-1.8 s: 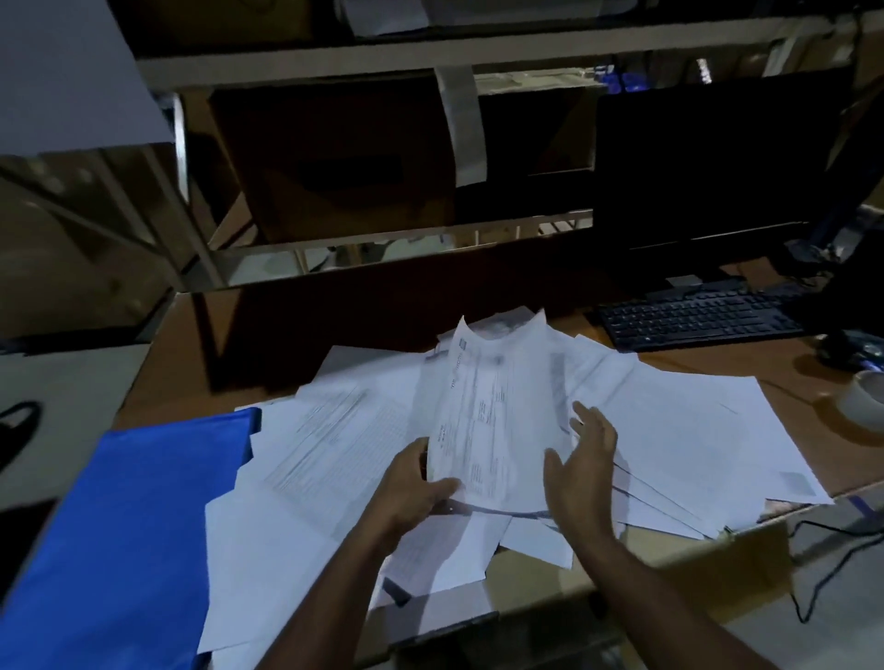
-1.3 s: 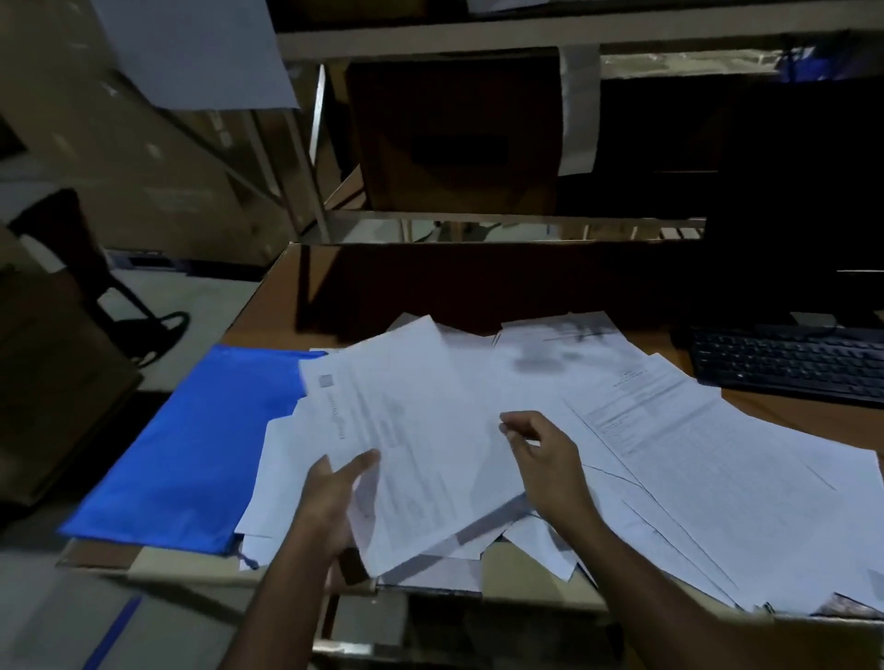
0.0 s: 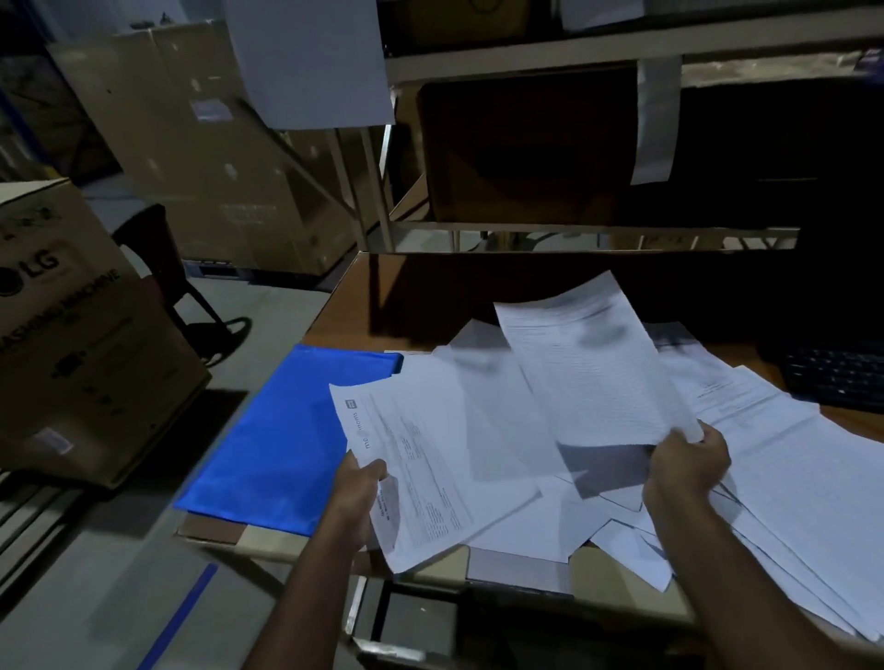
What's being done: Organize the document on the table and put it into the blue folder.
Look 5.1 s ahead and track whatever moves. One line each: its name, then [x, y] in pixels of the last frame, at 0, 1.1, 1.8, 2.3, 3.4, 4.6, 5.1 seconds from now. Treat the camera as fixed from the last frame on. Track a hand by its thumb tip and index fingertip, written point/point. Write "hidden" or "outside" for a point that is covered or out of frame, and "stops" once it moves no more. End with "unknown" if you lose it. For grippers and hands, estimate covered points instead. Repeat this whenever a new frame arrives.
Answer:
stack of printed paper sheets: [428, 463] [544, 443] [566, 474] [511, 469] [486, 462] [487, 459] [482, 496]
left hand: [387, 470]/[394, 446] [483, 427]/[498, 428] [514, 435]/[510, 429] [504, 433]/[523, 440] [449, 440]/[448, 428] [447, 435]/[443, 426] [435, 436]/[446, 440]
right hand: [679, 429]/[683, 417] [716, 467]/[752, 448] [688, 430]/[690, 449] [531, 437]/[538, 459] [631, 462]/[657, 421] [626, 465]/[630, 453] [599, 339]/[584, 348]

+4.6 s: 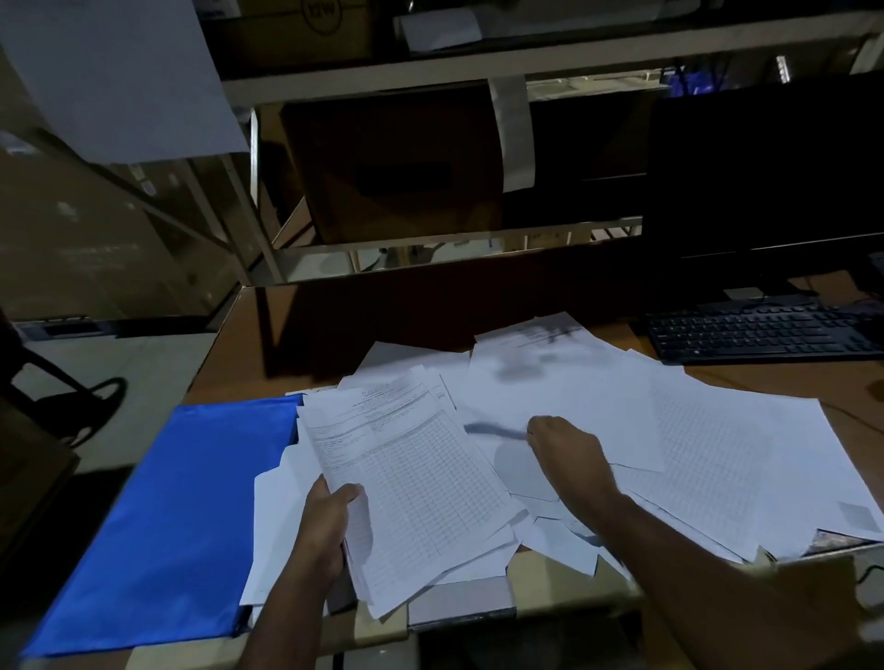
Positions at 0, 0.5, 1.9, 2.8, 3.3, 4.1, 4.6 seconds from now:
stack of printed paper sheets: [412, 486] [411, 529] [413, 484] [400, 496] [399, 487] [390, 378] [401, 388]
left hand: [365, 471]/[361, 462] [352, 477]/[364, 478] [358, 483]/[365, 467] [352, 482]/[361, 477] [368, 469]/[366, 463] [353, 405]/[354, 382] [346, 345]/[322, 325]
right hand: [543, 458]/[544, 447] [495, 347]/[483, 357] [499, 438]/[569, 393] [474, 465]/[429, 437] [429, 547]/[402, 521] [454, 373]/[454, 366] [461, 343]/[471, 320]

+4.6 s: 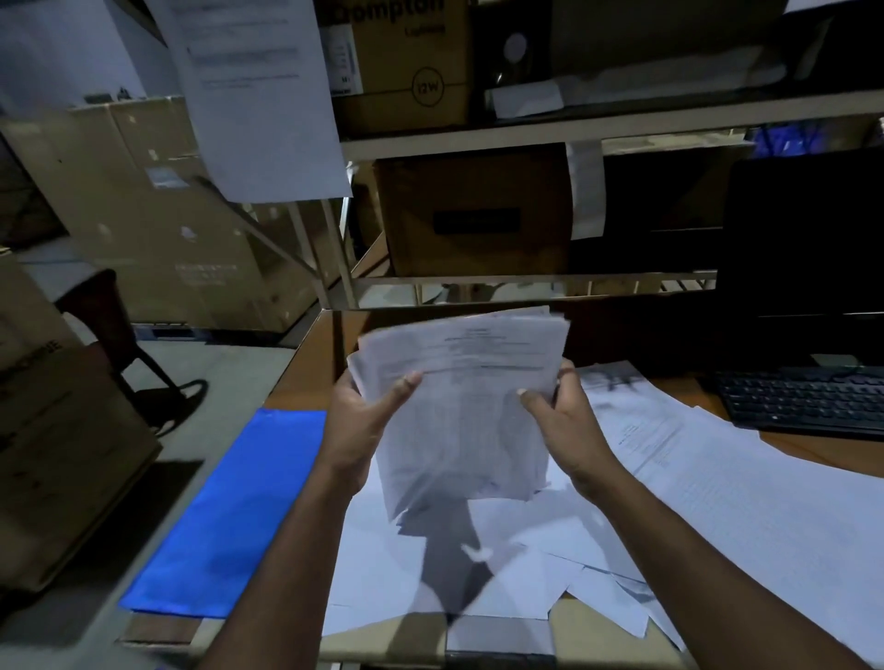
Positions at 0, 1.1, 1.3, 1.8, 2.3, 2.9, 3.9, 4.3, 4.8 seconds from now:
stack of printed paper sheets: [463, 414] [454, 416] [449, 418] [444, 420] [420, 429] [421, 487] [420, 493] [414, 493] [417, 478]
left hand: [420, 369]/[399, 350] [420, 415]/[402, 400] [404, 412]/[395, 405] [409, 427]/[393, 419] [413, 476]/[394, 469] [279, 563]/[285, 543] [270, 548]/[257, 544] [260, 542]/[260, 556] [221, 528]/[242, 515]
right hand: [522, 378]/[533, 358] [508, 407]/[518, 388] [504, 398]/[515, 380] [507, 416]/[507, 394] [480, 455]/[479, 442] [468, 485]/[464, 480] [472, 479]/[464, 482] [460, 491]/[457, 492] [471, 480]/[464, 478]

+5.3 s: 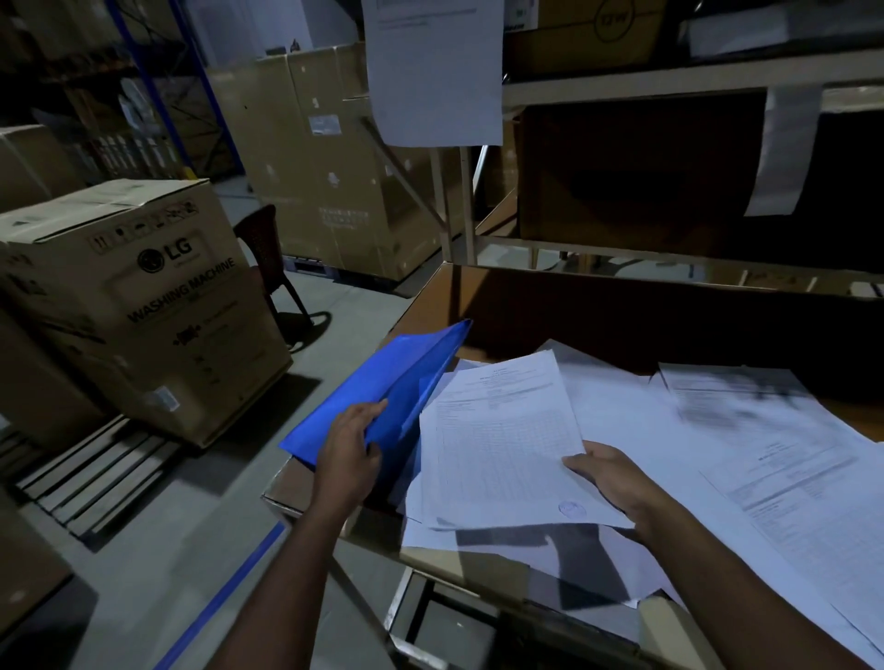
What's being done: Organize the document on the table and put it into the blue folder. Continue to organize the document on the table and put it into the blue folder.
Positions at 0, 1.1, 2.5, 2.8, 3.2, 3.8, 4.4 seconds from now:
blue zip folder: [376, 398] [400, 404] [427, 408] [437, 414] [443, 421] [416, 416] [384, 417]
stack of printed paper sheets: [504, 445] [517, 416] [499, 427] [482, 433] [477, 440] [453, 436] hidden
left hand: [364, 442]/[378, 398] [394, 472]/[412, 417] [439, 460]/[456, 430] [442, 464]/[459, 440] [436, 465]/[458, 447] [410, 469]/[428, 446] [466, 440]/[470, 428]
right hand: [564, 450]/[554, 452] [580, 445]/[570, 432] [542, 441]/[535, 430] [501, 427]/[485, 442] [490, 438]/[496, 459] [449, 451]/[446, 436] [568, 495]/[617, 448]

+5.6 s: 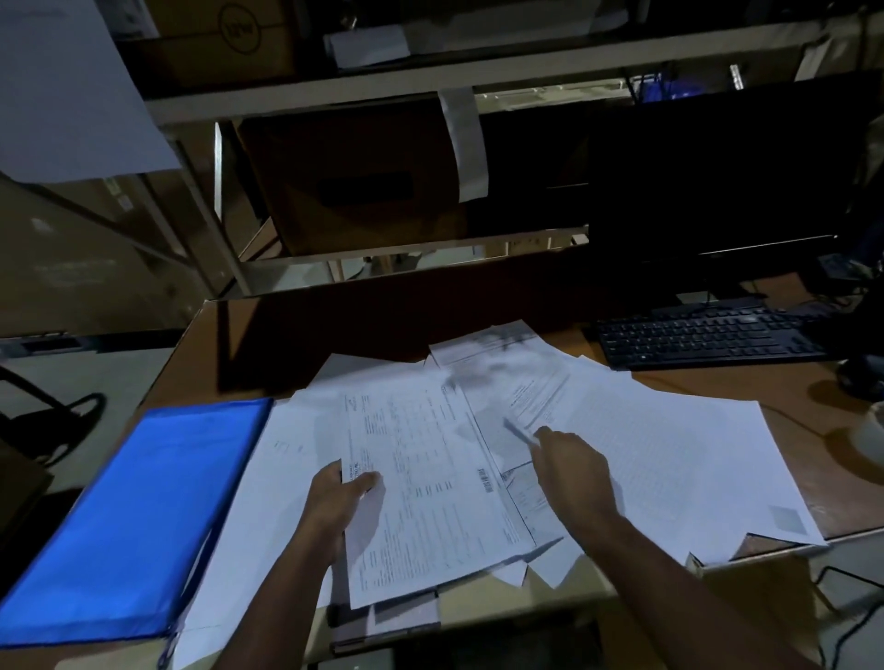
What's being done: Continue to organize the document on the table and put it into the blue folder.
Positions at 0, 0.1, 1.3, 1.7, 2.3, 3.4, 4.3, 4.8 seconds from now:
stack of printed paper sheets: [425, 483] [428, 487] [433, 481] [442, 493] [420, 492] [431, 512] [433, 527] [426, 513]
left hand: [380, 466]/[377, 454] [377, 471]/[377, 457] [374, 452]/[355, 452] [387, 483]/[371, 469] [355, 468]/[348, 472] [372, 492]/[365, 476] [373, 488]/[382, 483] [357, 492]/[376, 482]
right hand: [539, 455]/[546, 455] [538, 442]/[546, 448] [546, 423]/[599, 389] [546, 420]/[572, 396] [519, 406]/[526, 386] [572, 490]/[581, 480] [505, 430]/[503, 433] [552, 430]/[545, 405]

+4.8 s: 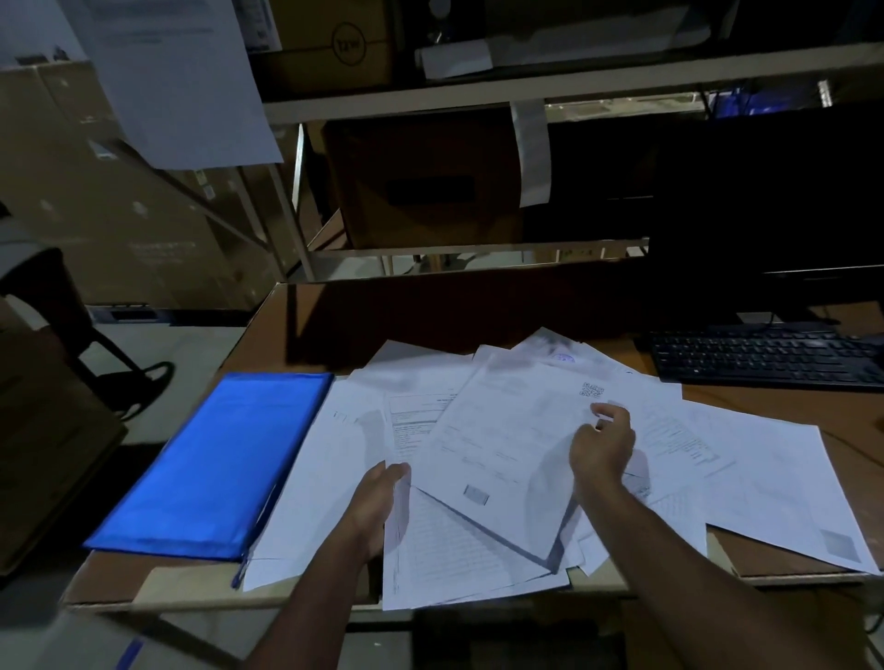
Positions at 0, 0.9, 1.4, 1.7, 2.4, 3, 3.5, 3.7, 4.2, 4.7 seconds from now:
stack of printed paper sheets: [470, 490] [470, 500] [448, 467] [449, 482] [406, 493] [436, 492] [431, 453] [430, 394] [441, 401] [427, 384]
left hand: [408, 463]/[425, 456] [425, 468]/[431, 451] [397, 466]/[410, 460] [397, 471]/[406, 459] [356, 485]/[366, 475] [373, 469]/[383, 466] [392, 446]/[393, 426] [384, 404]/[390, 384] [402, 371]/[387, 363] [388, 385]/[376, 379]
right hand: [597, 429]/[592, 404] [535, 430]/[544, 399] [583, 469]/[571, 458] [542, 463]/[560, 422] [561, 369]/[550, 371] [504, 464]/[507, 450] [483, 437]/[517, 404] [491, 380]/[492, 367] [504, 359]/[510, 348] [513, 375]/[504, 375]

